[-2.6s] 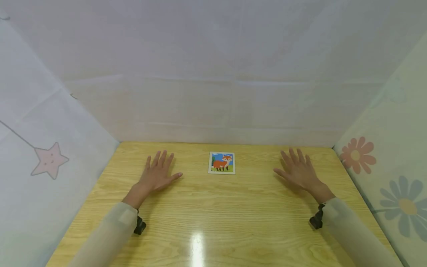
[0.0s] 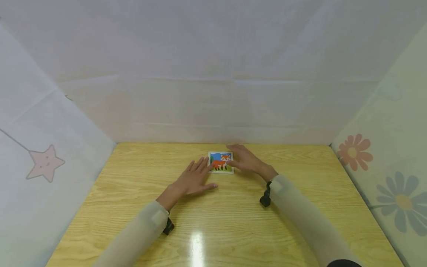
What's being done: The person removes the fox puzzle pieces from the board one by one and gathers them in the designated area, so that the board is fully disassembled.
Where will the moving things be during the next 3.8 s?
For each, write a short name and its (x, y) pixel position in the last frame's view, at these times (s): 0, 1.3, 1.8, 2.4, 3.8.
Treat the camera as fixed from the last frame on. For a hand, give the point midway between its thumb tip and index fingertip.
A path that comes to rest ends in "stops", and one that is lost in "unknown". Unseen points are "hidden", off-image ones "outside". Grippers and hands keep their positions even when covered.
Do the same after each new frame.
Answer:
right hand: (221, 154) (211, 156) stops

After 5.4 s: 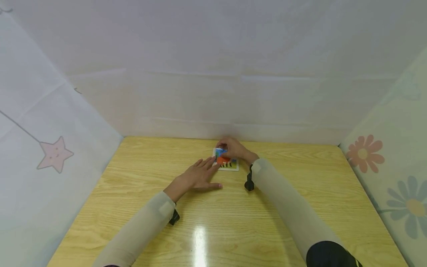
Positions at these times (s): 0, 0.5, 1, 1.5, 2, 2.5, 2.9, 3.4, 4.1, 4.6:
blue and green corner puzzle piece with tree: (219, 152) (218, 153) (219, 153) (219, 152) (223, 151) (231, 152) (240, 153) (252, 154) (263, 155) (264, 156)
right hand: (213, 152) (214, 152) (212, 151) (214, 150) (217, 150) (226, 151) (234, 152) (246, 153) (257, 154) (259, 155)

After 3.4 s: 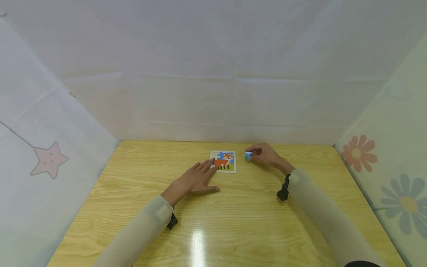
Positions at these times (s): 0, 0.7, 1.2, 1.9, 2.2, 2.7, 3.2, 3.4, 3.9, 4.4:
blue and green corner puzzle piece with tree: (248, 156) (260, 156) (261, 157) (261, 158) (262, 158) hidden hidden hidden hidden (262, 158)
right hand: (242, 155) (254, 156) (255, 157) (256, 158) (255, 158) (245, 155) (231, 153) (227, 152) (220, 153) (217, 155)

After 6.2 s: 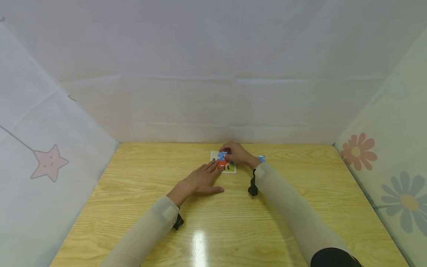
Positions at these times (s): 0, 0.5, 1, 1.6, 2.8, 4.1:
blue edge puzzle piece with sky and fox ear: (222, 156) (222, 155) (222, 155) (225, 153) (242, 152) (271, 157)
right hand: (217, 154) (217, 154) (217, 153) (219, 152) (236, 151) (266, 155)

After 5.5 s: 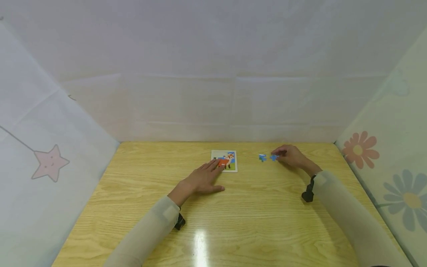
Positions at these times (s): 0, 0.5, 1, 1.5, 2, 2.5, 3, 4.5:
right hand: (269, 156) (268, 155) (253, 152) (236, 153) (227, 153) (224, 155) (224, 156) (224, 153)

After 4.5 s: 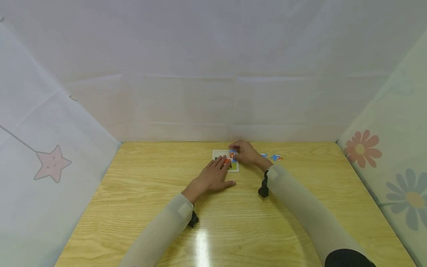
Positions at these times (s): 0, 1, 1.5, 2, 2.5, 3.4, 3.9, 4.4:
corner puzzle piece with orange fox face: (233, 154) (234, 152) (241, 153) (250, 151) (259, 152) (276, 151) (284, 154) (287, 157)
right hand: (225, 152) (227, 151) (235, 152) (243, 150) (252, 150) (270, 149) (278, 152) (280, 156)

